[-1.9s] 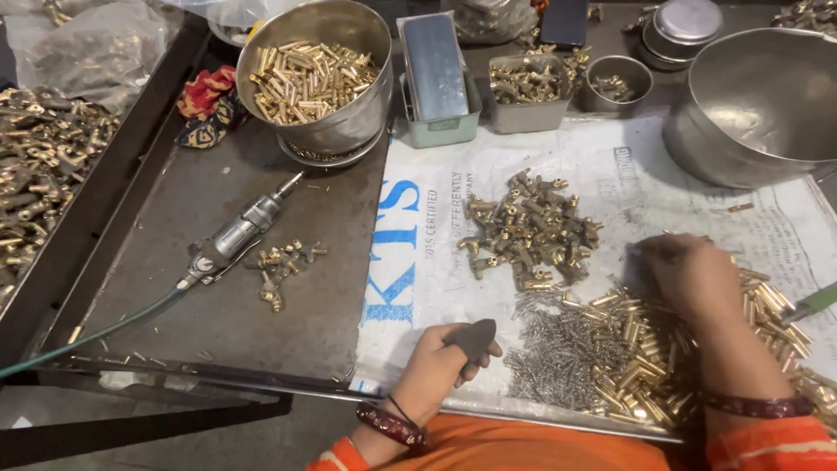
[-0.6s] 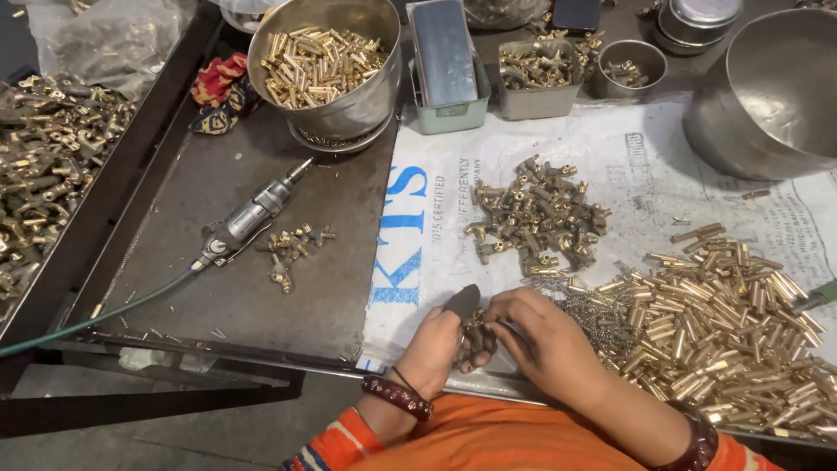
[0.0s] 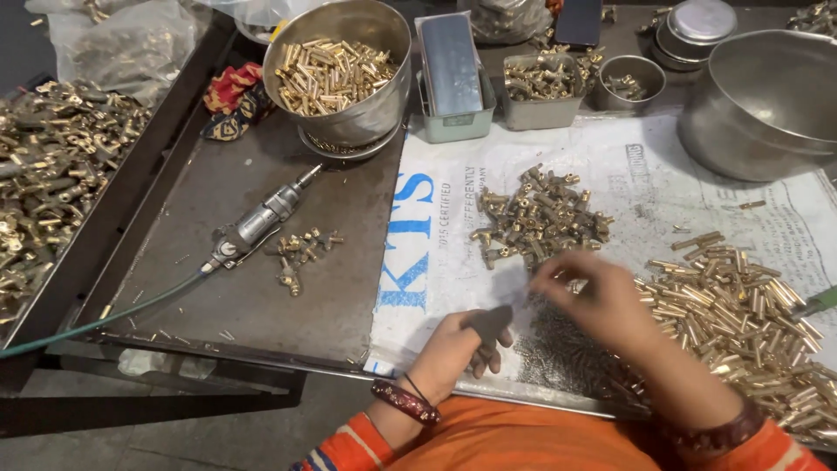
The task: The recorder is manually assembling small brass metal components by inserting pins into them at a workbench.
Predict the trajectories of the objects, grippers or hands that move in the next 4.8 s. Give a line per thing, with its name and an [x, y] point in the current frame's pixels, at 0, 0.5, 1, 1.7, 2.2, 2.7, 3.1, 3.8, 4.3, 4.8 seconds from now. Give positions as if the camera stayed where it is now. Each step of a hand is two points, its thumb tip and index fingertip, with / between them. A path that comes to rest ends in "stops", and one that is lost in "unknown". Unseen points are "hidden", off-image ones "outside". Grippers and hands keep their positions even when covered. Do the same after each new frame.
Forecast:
brass valve body: hidden hidden hidden [481, 314] [496, 324] [490, 331] [493, 326] stops
left hand: [492, 314]/[502, 338] [485, 332]/[506, 326] [489, 332]/[500, 318] [499, 325]/[512, 311] [497, 349]/[518, 327] [500, 350]/[514, 329] [495, 348]/[514, 333] [497, 349]/[517, 332] stops
right hand: [535, 296]/[535, 287] [572, 275]/[575, 253] [542, 307]/[535, 291] [588, 287]/[588, 283] [548, 299]/[542, 286] [511, 332]/[511, 319] [648, 270]/[660, 253] [612, 270]/[609, 253] [533, 318]/[519, 304] [531, 318]/[514, 304]

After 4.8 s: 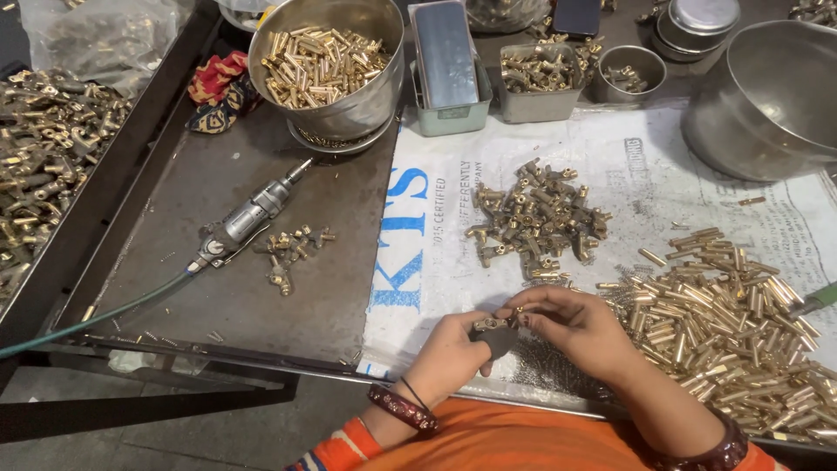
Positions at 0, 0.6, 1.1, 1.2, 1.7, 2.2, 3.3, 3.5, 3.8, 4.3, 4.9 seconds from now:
small brass pin: [515, 314] [511, 315] [510, 318] [510, 318] [511, 318] [511, 319] [512, 317] [515, 312] [521, 297] [511, 312] [533, 301]
left hand: [497, 345]/[510, 330] [495, 346]/[509, 328] [495, 347]/[509, 326] [494, 347]/[509, 326] [495, 348]/[511, 327] [494, 347]/[509, 330] [486, 338]/[502, 315] [490, 339]/[506, 313] [494, 338]/[509, 307] [494, 339]/[510, 311] [489, 343]/[511, 314]
right hand: [529, 320]/[512, 305] [526, 322]/[513, 309] [526, 322]/[513, 310] [527, 323]/[513, 310] [527, 321]/[514, 306] [524, 327]/[518, 315] [526, 328]/[519, 314] [526, 324]/[514, 296] [530, 313]/[516, 276] [525, 326]/[514, 302] [539, 301]/[525, 275]

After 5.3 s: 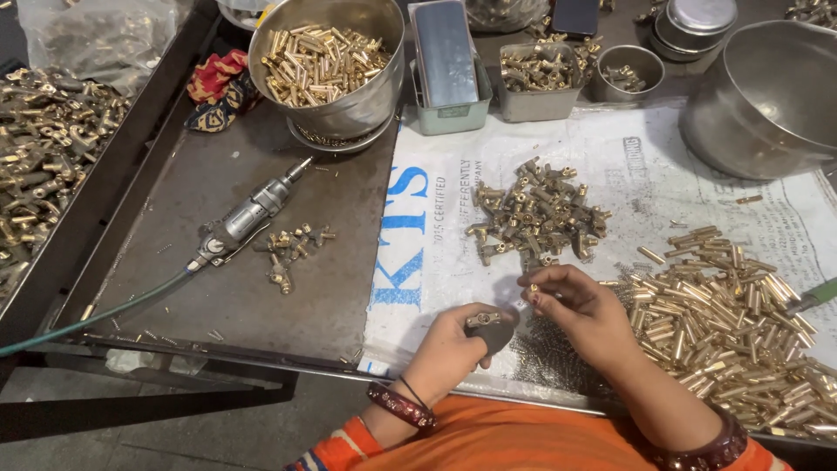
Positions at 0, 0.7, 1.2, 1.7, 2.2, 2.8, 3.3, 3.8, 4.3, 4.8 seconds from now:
brass valve body: [484, 319] [486, 323] [488, 323] [492, 332] stops
small brass pin: [532, 292] [525, 302] [514, 314] [508, 318] stops
left hand: [499, 337]/[513, 320] [493, 346]/[515, 326] [498, 343]/[509, 323] [494, 354]/[510, 324] stops
right hand: [539, 298]/[532, 283] [536, 306]/[528, 294] [531, 315]/[520, 299] [525, 316]/[511, 303] stops

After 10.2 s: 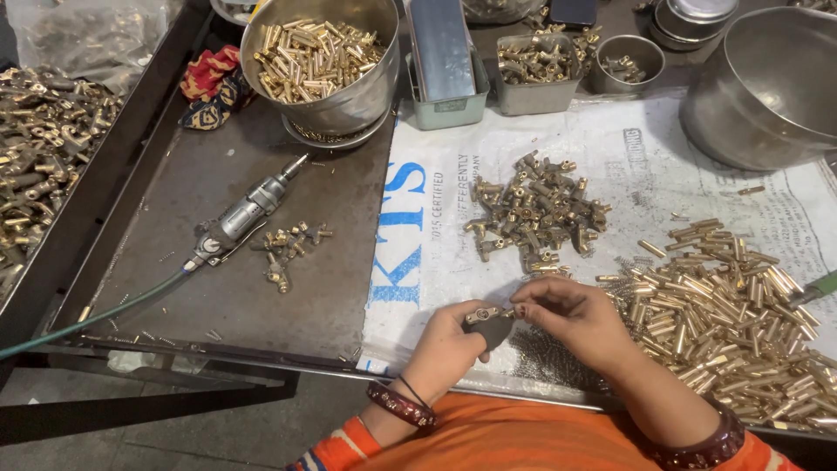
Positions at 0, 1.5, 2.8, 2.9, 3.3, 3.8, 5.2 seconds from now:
brass valve body: [483, 315] [492, 341] [477, 328] [475, 325] [474, 331] [475, 335] hidden
left hand: [491, 335]/[506, 315] [503, 334]/[516, 350] [480, 299]/[497, 325] [475, 294]/[496, 322] [473, 294]/[487, 318] [474, 306]/[490, 318] [496, 323]/[515, 317]
right hand: [527, 310]/[516, 298] [513, 338]/[501, 319] [554, 279]/[550, 265] [525, 303]/[518, 289] [494, 333]/[495, 319] [491, 335]/[496, 320] [526, 303]/[521, 294]

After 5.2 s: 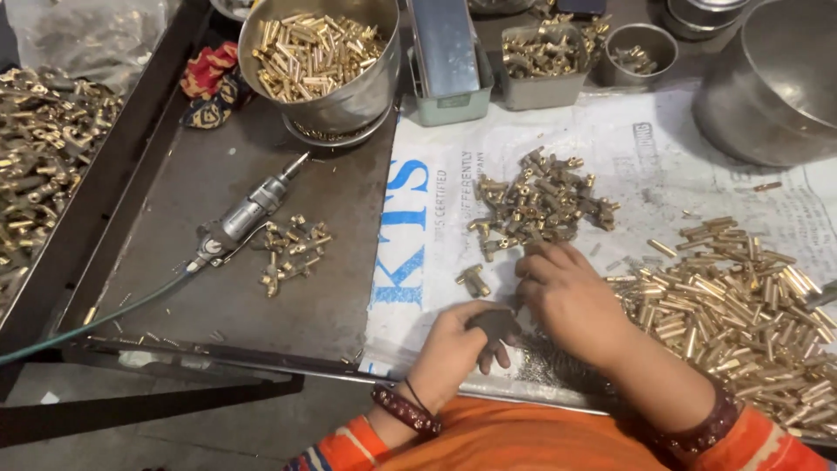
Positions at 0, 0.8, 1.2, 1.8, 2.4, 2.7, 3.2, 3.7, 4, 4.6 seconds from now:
brass valve body: [472, 280] [499, 297] [525, 320] [545, 287] [564, 285] [553, 295] [548, 293] [500, 247] [502, 246] [516, 253]
pile of small steel springs: [562, 356] [562, 356] [562, 356] [562, 356] [562, 356] [562, 356] [573, 340] [559, 271] [585, 231] [583, 214]
left hand: [499, 326]/[518, 319] [483, 314]/[492, 293] [516, 349]/[515, 312] [559, 329]/[557, 293] [558, 303]/[570, 275] [562, 314]/[568, 297] [548, 288]/[551, 301] [488, 234]/[506, 251] [494, 236]/[510, 254] [522, 248]/[534, 270]
right hand: [530, 305]/[525, 295] [574, 297]/[566, 282] [563, 313]/[558, 292] [582, 293]/[578, 284] [636, 246]/[626, 236] [581, 282]/[577, 278] [571, 317]/[571, 290] [549, 305]/[514, 277] [550, 246]/[520, 218] [614, 281]/[611, 263]

